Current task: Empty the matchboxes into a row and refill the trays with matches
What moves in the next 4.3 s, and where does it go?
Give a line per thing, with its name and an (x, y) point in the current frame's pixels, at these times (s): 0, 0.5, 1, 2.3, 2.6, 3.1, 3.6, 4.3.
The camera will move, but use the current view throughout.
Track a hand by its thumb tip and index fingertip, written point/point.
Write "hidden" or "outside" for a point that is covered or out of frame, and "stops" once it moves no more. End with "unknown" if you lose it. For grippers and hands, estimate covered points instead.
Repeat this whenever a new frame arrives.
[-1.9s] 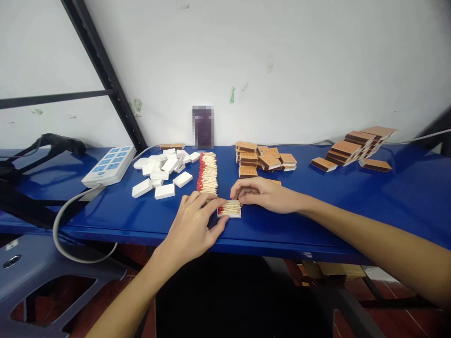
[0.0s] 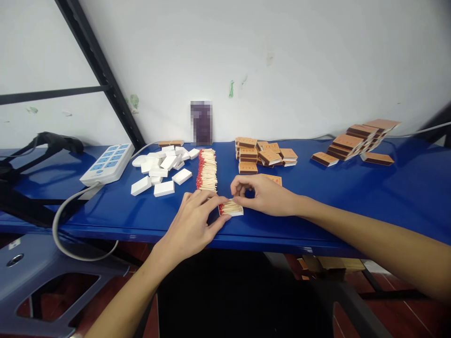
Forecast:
left hand: (229, 215)/(229, 204) (222, 211)/(222, 198) (201, 202)/(203, 203) (201, 207)/(202, 210) (200, 209)/(201, 212) (202, 212)/(203, 205) stops
right hand: (234, 200)/(235, 198) (231, 213)/(229, 202) (235, 220)/(227, 205) (234, 219)/(224, 204) stops

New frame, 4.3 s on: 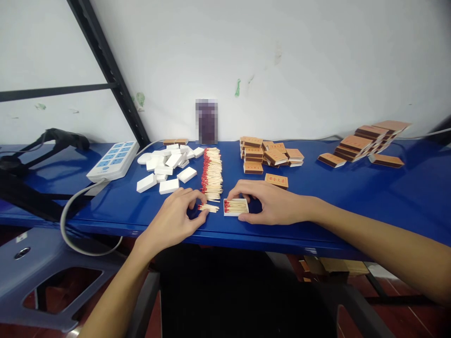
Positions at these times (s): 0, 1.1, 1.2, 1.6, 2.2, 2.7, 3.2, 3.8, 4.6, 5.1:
orange matchbox sleeve: (277, 180) (277, 180) (277, 180) (277, 180) (277, 180) (277, 180) (277, 180) (277, 180) (277, 180) (271, 193)
small bunch of red-tipped matches: (209, 207) (207, 207) (208, 207) (208, 206) (235, 201) (235, 204) hidden hidden hidden hidden
single red-tipped match: hidden hidden (210, 210) (215, 223) (215, 223) (215, 223) (224, 210) (234, 194) hidden hidden
left hand: (206, 210)/(207, 206) (198, 208)/(202, 207) (200, 209)/(204, 208) (199, 207)/(201, 209) (229, 205)/(225, 205) (222, 201)/(222, 203) (223, 214)/(220, 221) (234, 189)/(238, 191) (218, 199)/(199, 196) (237, 212)/(232, 202)
right hand: (239, 218)/(228, 203) (240, 217)/(219, 190) (240, 217)/(219, 190) (240, 217)/(219, 190) (240, 216)/(225, 174) (240, 216)/(224, 176) (238, 204)/(238, 201) (239, 195)/(238, 195) (239, 202)/(235, 199) (262, 183)/(259, 181)

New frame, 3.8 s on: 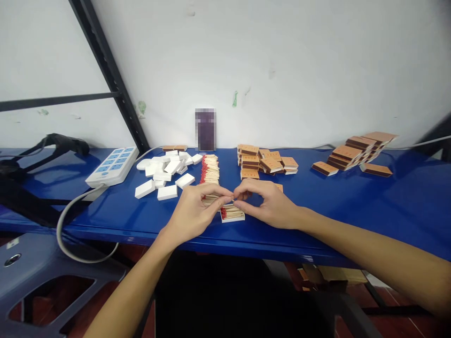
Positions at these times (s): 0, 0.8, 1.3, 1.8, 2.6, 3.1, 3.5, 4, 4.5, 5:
white matchbox tray: (233, 215) (231, 214) (231, 213) (233, 214) (239, 215) (244, 221) stops
orange matchbox sleeve: (276, 187) (276, 187) (269, 200) (260, 216) (266, 216) (267, 215) (273, 224) (271, 225) (265, 218) (264, 218)
left hand: (231, 197)/(235, 199) (215, 205)/(197, 202) (233, 219)/(229, 209) (231, 221)/(235, 209) (242, 222)/(242, 210) (243, 232)/(247, 216) (246, 230)/(250, 214) (248, 230)/(247, 217) (246, 232)/(251, 219) (245, 228)/(252, 205)
right hand: (235, 203)/(235, 202) (236, 209)/(232, 206) (258, 190)/(255, 189) (271, 228)/(262, 218) (271, 231)/(265, 215) (270, 222)/(258, 203) (278, 233)/(265, 207) (272, 240)/(263, 210) (270, 222)/(261, 205) (266, 226)/(260, 211)

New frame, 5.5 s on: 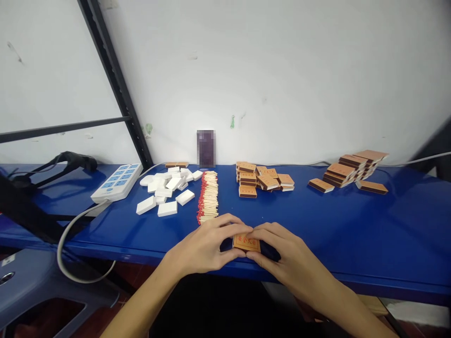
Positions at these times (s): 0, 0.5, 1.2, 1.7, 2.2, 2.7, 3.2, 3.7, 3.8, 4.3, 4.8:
orange matchbox sleeve: (247, 243) (247, 242) (249, 240) (301, 197) (326, 179) (321, 181) stops
white matchbox tray: (167, 208) (167, 208) (167, 208) (168, 208) (168, 207) (170, 218) (206, 237) (212, 234) (212, 234) (219, 230) (227, 228)
left hand: (246, 254)/(257, 233) (247, 255)/(254, 236) (251, 261)/(254, 238) (204, 210)/(204, 211) (177, 210)/(177, 202) (179, 218)/(181, 212) (200, 243)/(217, 221) (210, 234)/(214, 220) (204, 224)/(208, 221) (197, 224)/(201, 226) (202, 226)/(203, 231)
right hand: (249, 251)/(245, 244) (254, 248)/(249, 241) (256, 242)/(244, 237) (304, 203)/(305, 196) (318, 183)/(327, 187) (316, 184)/(322, 182) (261, 203)/(253, 202) (247, 203)/(241, 201) (247, 202)/(241, 200) (232, 245)/(224, 239) (227, 245)/(234, 238)

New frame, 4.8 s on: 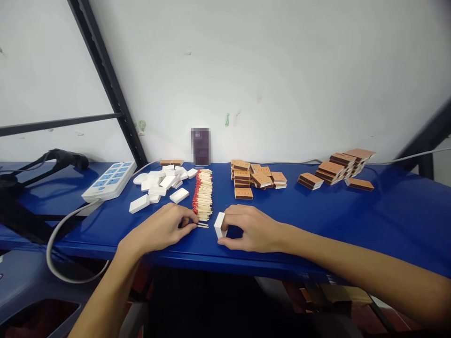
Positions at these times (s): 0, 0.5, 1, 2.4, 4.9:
left hand: (196, 224)/(197, 229) (195, 226)/(192, 231) (197, 228)/(200, 223) (195, 231)/(196, 228) (189, 231)/(191, 228)
right hand: (220, 243)/(227, 236) (230, 234)/(228, 221) (232, 231)/(219, 210) (232, 230)/(221, 213) (234, 235)/(228, 222)

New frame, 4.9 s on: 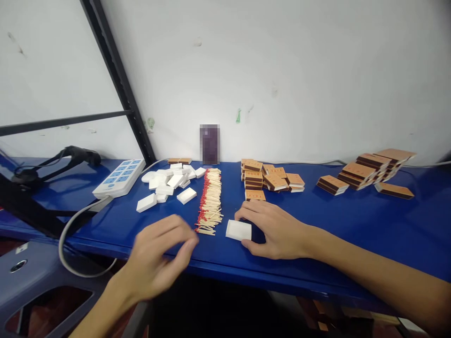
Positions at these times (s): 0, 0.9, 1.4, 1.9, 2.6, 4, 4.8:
white matchbox tray: (239, 230) (239, 239) (238, 245) stops
right hand: (245, 241)/(238, 226) (212, 228)/(216, 236) (214, 228)/(214, 234) (213, 228)/(214, 233) (218, 234)/(220, 240) (223, 229)/(224, 236) (218, 232)/(220, 241)

